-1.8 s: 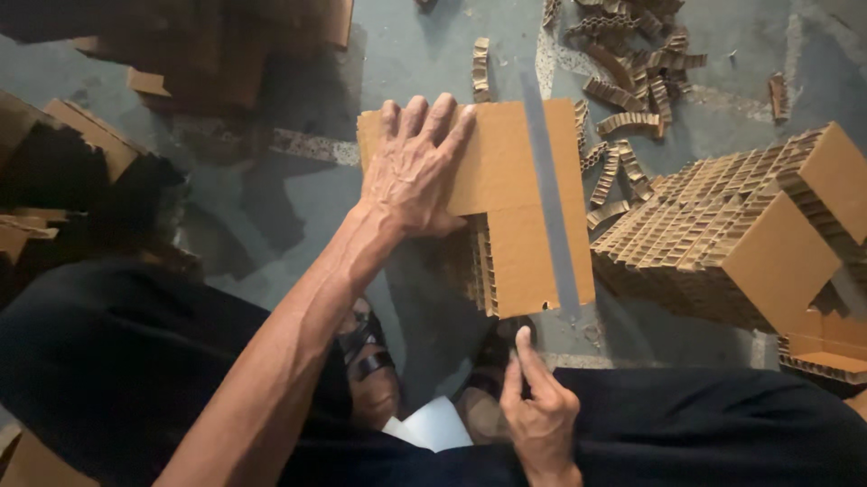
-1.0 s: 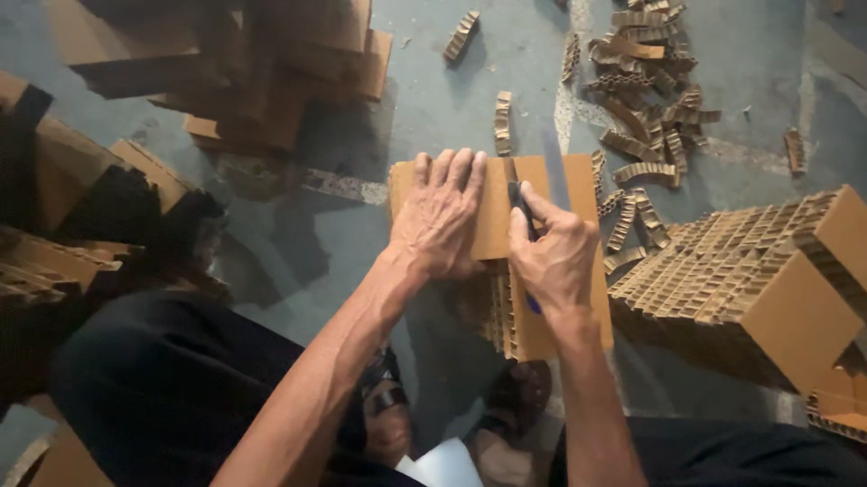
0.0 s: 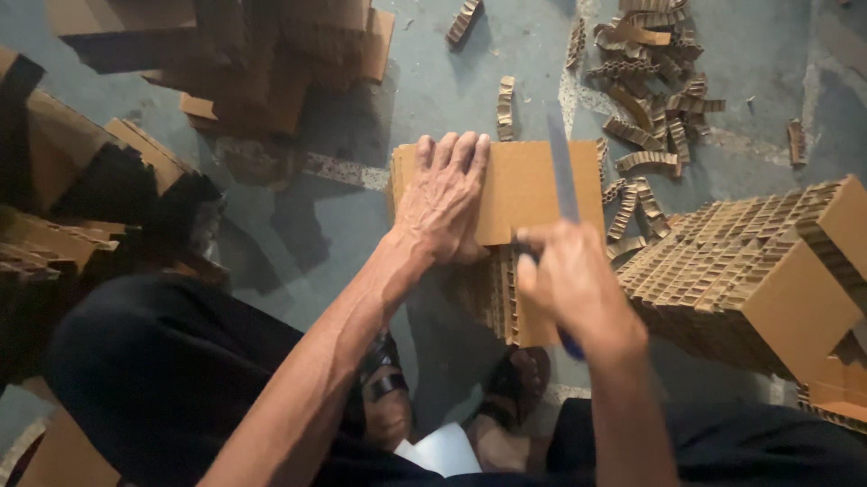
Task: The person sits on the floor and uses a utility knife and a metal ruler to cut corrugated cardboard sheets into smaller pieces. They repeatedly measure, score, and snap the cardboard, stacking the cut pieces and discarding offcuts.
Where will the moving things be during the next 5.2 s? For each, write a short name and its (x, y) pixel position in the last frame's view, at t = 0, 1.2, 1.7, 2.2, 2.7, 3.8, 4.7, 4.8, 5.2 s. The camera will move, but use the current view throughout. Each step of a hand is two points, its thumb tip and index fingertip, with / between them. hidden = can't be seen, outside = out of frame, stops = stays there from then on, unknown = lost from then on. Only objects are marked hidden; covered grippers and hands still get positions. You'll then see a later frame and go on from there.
metal ruler: (566, 203) (580, 228) (593, 256) (575, 211) (575, 211) (575, 211) (565, 263) stops
black and blue utility knife: (539, 277) (578, 374) (570, 350) (541, 252) (548, 241) (599, 366) (570, 346) stops
L-shaped honeycomb cardboard sheet: (518, 203) (505, 241) (493, 252) (485, 255) (486, 252) (490, 255) (501, 255) stops
left hand: (480, 254)/(477, 135) (528, 392)/(461, 258) (469, 405)/(458, 298) (492, 422)/(493, 297) (506, 430)/(495, 296) (504, 434)/(495, 294) (533, 303)/(517, 186) stops
right hand: (529, 256)/(526, 241) (559, 337)/(567, 325) (571, 328)/(596, 291) (538, 241)/(552, 214) (538, 225)/(549, 198) (572, 353)/(583, 324) (543, 332)/(558, 308) stops

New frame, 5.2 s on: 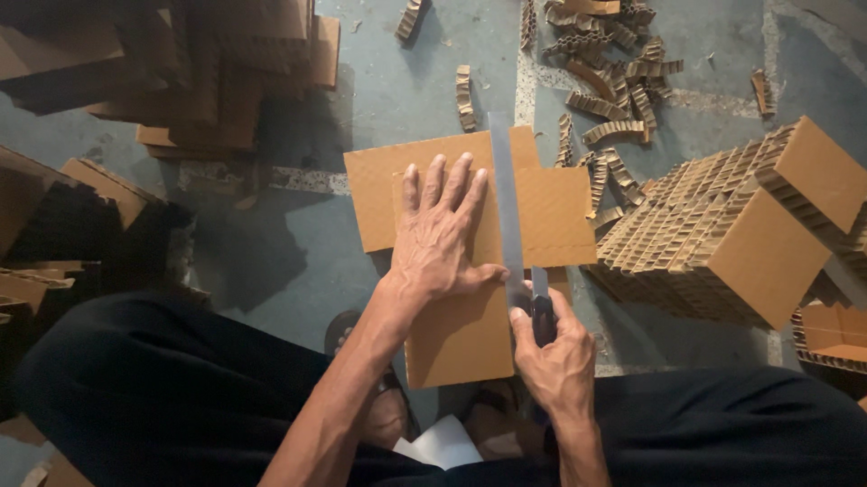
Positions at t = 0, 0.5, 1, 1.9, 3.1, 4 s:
black and blue utility knife: (543, 322) (540, 319) (541, 318) (539, 318) (535, 215) (561, 343)
left hand: (501, 283)/(475, 170) (499, 281)/(490, 176) (500, 279)/(497, 182) (497, 280)/(496, 181) (494, 259)/(500, 182) (497, 281)/(494, 190)
right hand: (516, 312)/(527, 288) (514, 309)/(526, 286) (514, 309)/(523, 285) (512, 307)/(524, 288) (521, 201)/(529, 171) (550, 324)/(556, 295)

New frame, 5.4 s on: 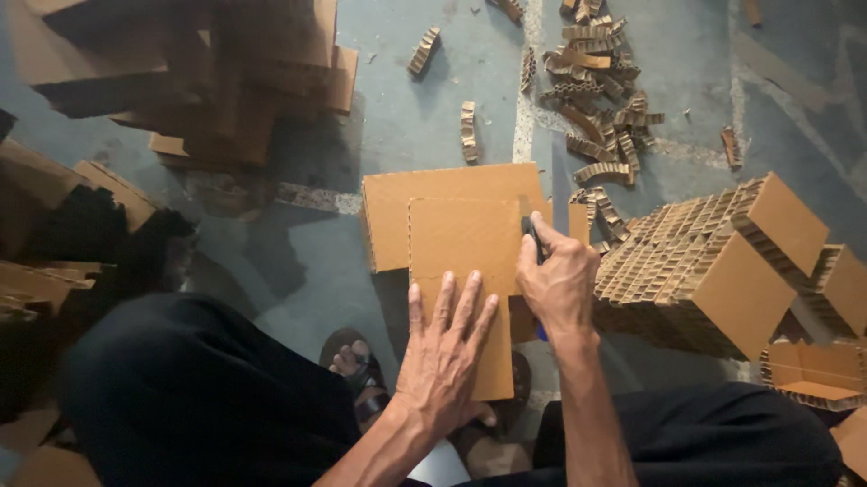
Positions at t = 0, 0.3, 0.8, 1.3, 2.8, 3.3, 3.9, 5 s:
black and blue utility knife: (534, 243) (533, 243) (542, 277) (559, 328) hidden hidden hidden (616, 272)
L-shaped honeycomb cardboard sheet: (471, 260) (469, 257) (467, 263) (473, 265) (491, 231) (499, 345) (539, 339) (589, 424)
left hand: (488, 425)/(489, 296) (493, 432)/(489, 296) (490, 425)/(488, 297) (489, 423)/(489, 297) (462, 330)/(419, 302) (473, 355)/(471, 304) (532, 389)/(504, 338) (520, 452)/(511, 392)
right hand: (529, 237)/(538, 212) (532, 238)/(539, 212) (538, 258)/(529, 238) (543, 321)/(547, 299) (393, 267)/(394, 237) (541, 377)/(517, 344) (613, 370)/(647, 283) (592, 455)/(603, 392)

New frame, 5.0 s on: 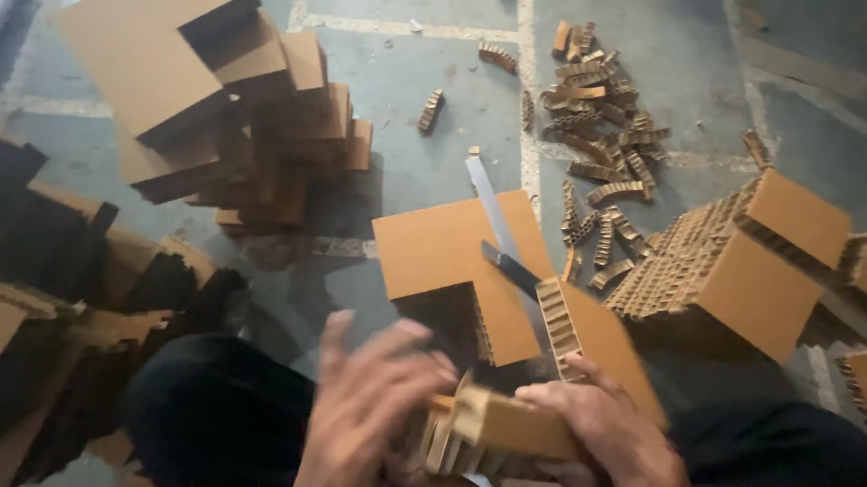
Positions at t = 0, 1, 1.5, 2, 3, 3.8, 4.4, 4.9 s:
L-shaped honeycomb cardboard sheet: (528, 413) (547, 389) (551, 398) (538, 405) (509, 399) (523, 383) (514, 386) (524, 373)
honeycomb cardboard offcut strip: hidden (568, 406) (551, 400) (537, 371) (534, 338) (754, 306) (518, 135) (500, 115)
honeycomb cardboard offcut strip: hidden hidden hidden hidden hidden (599, 366) (588, 381) (586, 344)
left hand: (452, 433)/(434, 376) (480, 454)/(495, 436) (505, 473)/(516, 430) (487, 468)/(501, 429) (450, 446)/(473, 419) (462, 450)/(488, 410) (457, 449)/(471, 420) (475, 424)/(489, 395)
right hand: (551, 450)/(556, 387) (529, 435)/(522, 385) (543, 402)/(547, 383) (551, 431)/(573, 336) (542, 392)/(557, 338) (608, 369)/(622, 347) (559, 405)/(576, 362) (573, 365)/(591, 328)

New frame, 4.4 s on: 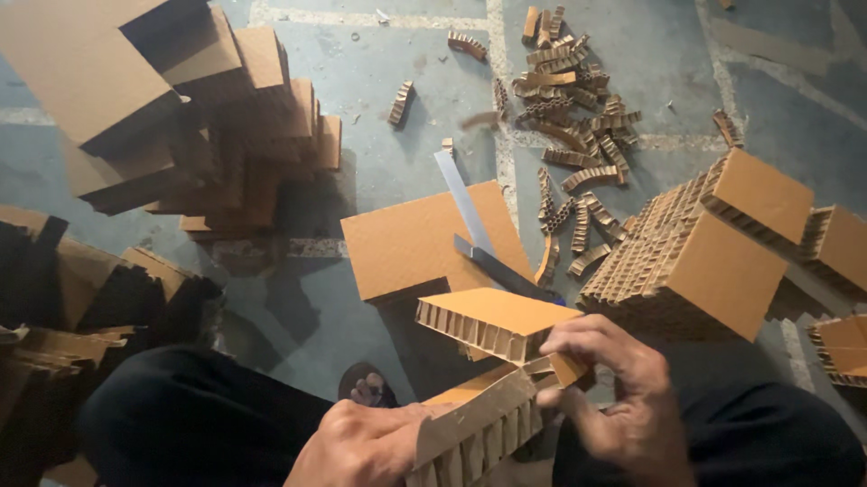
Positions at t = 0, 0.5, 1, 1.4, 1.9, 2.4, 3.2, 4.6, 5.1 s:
L-shaped honeycomb cardboard sheet: (488, 379) (499, 365) (511, 377) (497, 387) (533, 370) (511, 363) (483, 394) (518, 348) (543, 310)
honeycomb cardboard offcut strip: (481, 120) (457, 98) stops
honeycomb cardboard offcut strip: (562, 368) (558, 332) (639, 276) (683, 109) (467, 91) stops
honeycomb cardboard offcut strip: hidden hidden hidden hidden hidden hidden (524, 410) (619, 365) (657, 65)
left hand: (432, 449)/(445, 418) (452, 420)/(464, 390) (454, 447)/(474, 418) (425, 432)/(447, 381) (471, 370)/(421, 286) (469, 422)/(457, 378) (518, 458)/(500, 407) (489, 427)/(511, 405) (485, 415)/(484, 317)
right hand: (535, 395)/(550, 350) (548, 352)/(564, 315) (625, 292)/(618, 289) (688, 341)/(725, 246) (550, 387)/(560, 324) (574, 350)/(553, 305) (520, 448)/(525, 376) (622, 353)/(629, 340) (656, 278)/(688, 221)

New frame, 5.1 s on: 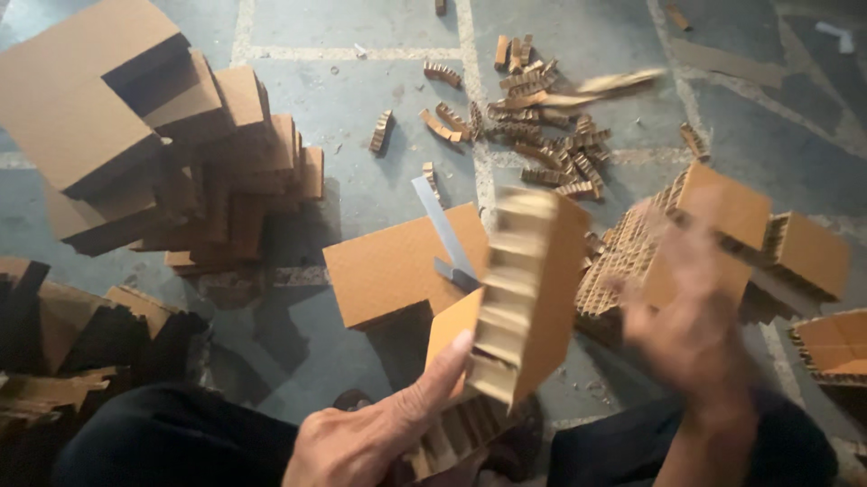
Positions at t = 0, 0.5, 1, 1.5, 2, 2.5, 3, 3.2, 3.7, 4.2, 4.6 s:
metal ruler: (450, 243) (450, 243) (450, 243) (450, 243) (450, 243) (450, 243) (450, 243) (450, 243) (450, 243) (413, 261) (393, 287)
black and blue utility knife: (462, 279) (462, 279) (462, 279) (462, 279) (427, 263) (356, 254) (355, 251) (353, 240) (366, 312) (419, 338) (402, 383)
L-shaped honeycomb cardboard sheet: (508, 331) (722, 407) (718, 252) (709, 248) stops
L-shaped honeycomb cardboard sheet: (409, 264) (409, 264) (409, 264) (423, 262) (407, 263) (397, 267) (390, 267) (390, 268) (402, 267) stops
left hand: (455, 441)/(450, 342) outside/(732, 391) (426, 310)/(408, 218) (406, 306)/(376, 235) (389, 313)/(369, 224) (390, 316)/(369, 227) (395, 314)/(368, 226) (397, 313)/(368, 225) (395, 311)/(370, 227) (419, 319)/(381, 222) (426, 322)/(392, 224)
right hand: (625, 290)/(651, 234) (635, 358)/(642, 319) (732, 319)/(739, 300) (608, 316)/(597, 320) (465, 280)/(472, 253) (414, 255)/(412, 230) (411, 252)/(408, 228) (405, 241)/(401, 219) (431, 323)/(425, 302) (453, 340)/(473, 297) (445, 380)/(452, 340)

